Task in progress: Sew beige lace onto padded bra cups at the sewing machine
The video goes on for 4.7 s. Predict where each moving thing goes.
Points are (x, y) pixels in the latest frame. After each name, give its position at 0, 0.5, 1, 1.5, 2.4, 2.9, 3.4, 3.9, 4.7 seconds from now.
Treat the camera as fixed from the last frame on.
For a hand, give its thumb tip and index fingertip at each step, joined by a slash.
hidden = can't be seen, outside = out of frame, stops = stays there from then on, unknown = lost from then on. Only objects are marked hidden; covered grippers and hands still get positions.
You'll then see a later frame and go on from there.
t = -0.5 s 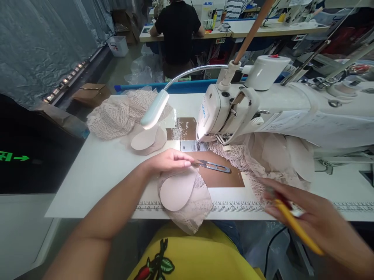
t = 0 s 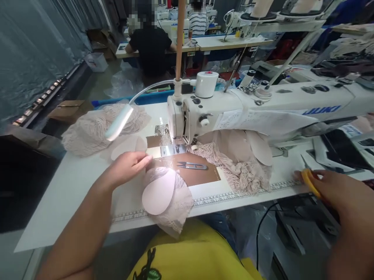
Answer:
scissors with yellow and red handles: (311, 179) (290, 167) stops
small metal thread snips: (192, 166) (192, 166) (190, 167) (168, 195) (173, 177) (176, 166) hidden hidden (173, 167)
padded bra cup with beige lace: (166, 198) (169, 198) (171, 198) (167, 198) (205, 200) stops
padded bra cup with beige lace: (127, 148) (127, 148) (127, 148) (127, 148) (154, 182) (153, 189) (153, 196) (154, 198) (150, 196)
left hand: (151, 159)/(146, 167) (153, 185)/(153, 187) (160, 181)/(161, 177) (147, 161)/(148, 152) (151, 163)/(151, 163) (163, 175)/(164, 163) (162, 173)/(161, 177) (163, 175)/(156, 181) (150, 176)/(152, 173)
right hand: (294, 169)/(312, 180) (220, 178)/(214, 168) (197, 170)/(189, 166) (178, 195)/(168, 196) unknown

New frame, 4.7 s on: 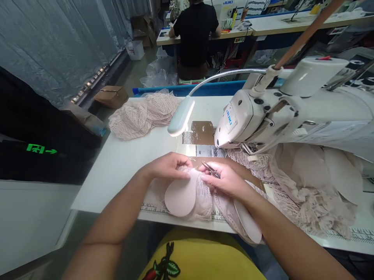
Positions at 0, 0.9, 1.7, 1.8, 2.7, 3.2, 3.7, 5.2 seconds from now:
small metal thread snips: (212, 171) hidden hidden hidden (231, 169) (222, 169) stops
padded bra cup with beige lace: (184, 195) (190, 193) (191, 197) (192, 198) (208, 175) (206, 168) (202, 163) (199, 153)
left hand: (191, 177)/(192, 173) (204, 173)/(194, 178) (207, 180)/(196, 182) (208, 180)/(202, 182) (212, 165)/(211, 158) (211, 167)/(215, 153) (207, 162)/(216, 154) (209, 161)/(212, 148)
right hand: (201, 173)/(202, 174) (206, 173)/(204, 170) (203, 172)/(203, 174) (204, 170)/(205, 171) (225, 167)/(227, 173) (225, 168)/(216, 162) (227, 171)/(216, 163) (228, 172)/(216, 160)

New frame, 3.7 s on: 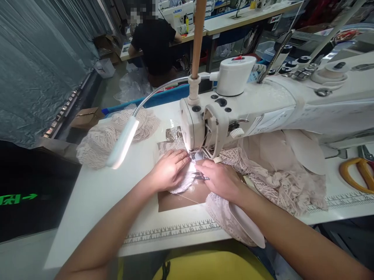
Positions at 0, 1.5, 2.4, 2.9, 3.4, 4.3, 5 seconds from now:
small metal thread snips: (202, 177) (201, 174) (207, 185) hidden hidden (352, 211) (267, 217)
padded bra cup with beige lace: (235, 219) (235, 219) (194, 212) (100, 113) (118, 131) hidden hidden
padded bra cup with beige lace: (180, 173) (176, 162) (147, 195) (62, 134) (94, 143) hidden hidden
left hand: (184, 171)/(192, 160) (186, 169)/(187, 154) (137, 187)/(139, 182) (69, 142)/(68, 139) (120, 167)/(118, 152) (284, 184)/(269, 168) (141, 272)/(158, 256)
right hand: (206, 174)/(195, 168) (207, 174)/(194, 165) (191, 196)/(190, 188) (116, 126)/(108, 123) (209, 190)/(199, 188) (346, 218)/(344, 226) (278, 222)/(245, 219)

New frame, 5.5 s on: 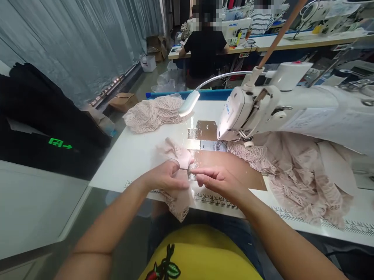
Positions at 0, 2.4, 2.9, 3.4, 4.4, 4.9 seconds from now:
padded bra cup with beige lace: (177, 177) hidden hidden (135, 156) stops
padded bra cup with beige lace: hidden hidden hidden (228, 256) (208, 225) (207, 181)

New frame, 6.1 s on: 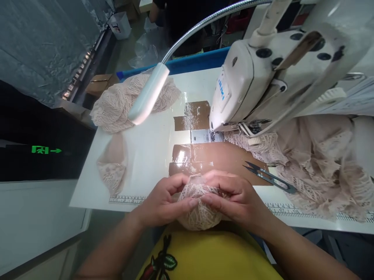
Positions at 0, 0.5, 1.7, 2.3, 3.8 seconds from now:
padded bra cup with beige lace: (199, 204) (201, 206) (198, 190) (192, 148) (194, 147)
left hand: (198, 203)/(198, 194) (197, 197)/(198, 194) (183, 168)/(178, 175) (217, 159)/(214, 162) (211, 144)/(213, 144)
right hand: (204, 197)/(205, 203) (202, 190)/(208, 198) (217, 175)/(213, 175) (229, 154)/(217, 155) (229, 151)/(215, 144)

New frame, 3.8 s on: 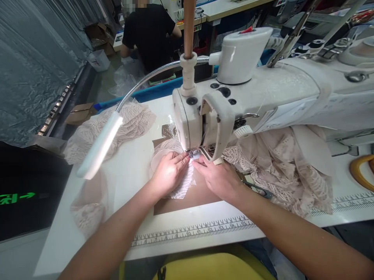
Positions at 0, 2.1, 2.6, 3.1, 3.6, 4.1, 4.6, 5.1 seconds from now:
padded bra cup with beige lace: (91, 205) hidden (193, 213) (203, 237) (197, 221) (187, 216) (198, 209) (185, 238)
padded bra cup with beige lace: (174, 170) (115, 194) (102, 199) stops
left hand: (188, 165)/(191, 163) (130, 210)/(127, 192) (148, 220)/(156, 207) outside/(160, 191) (175, 238)/(185, 227) (154, 198)/(174, 187) outside (185, 259)/(178, 240)

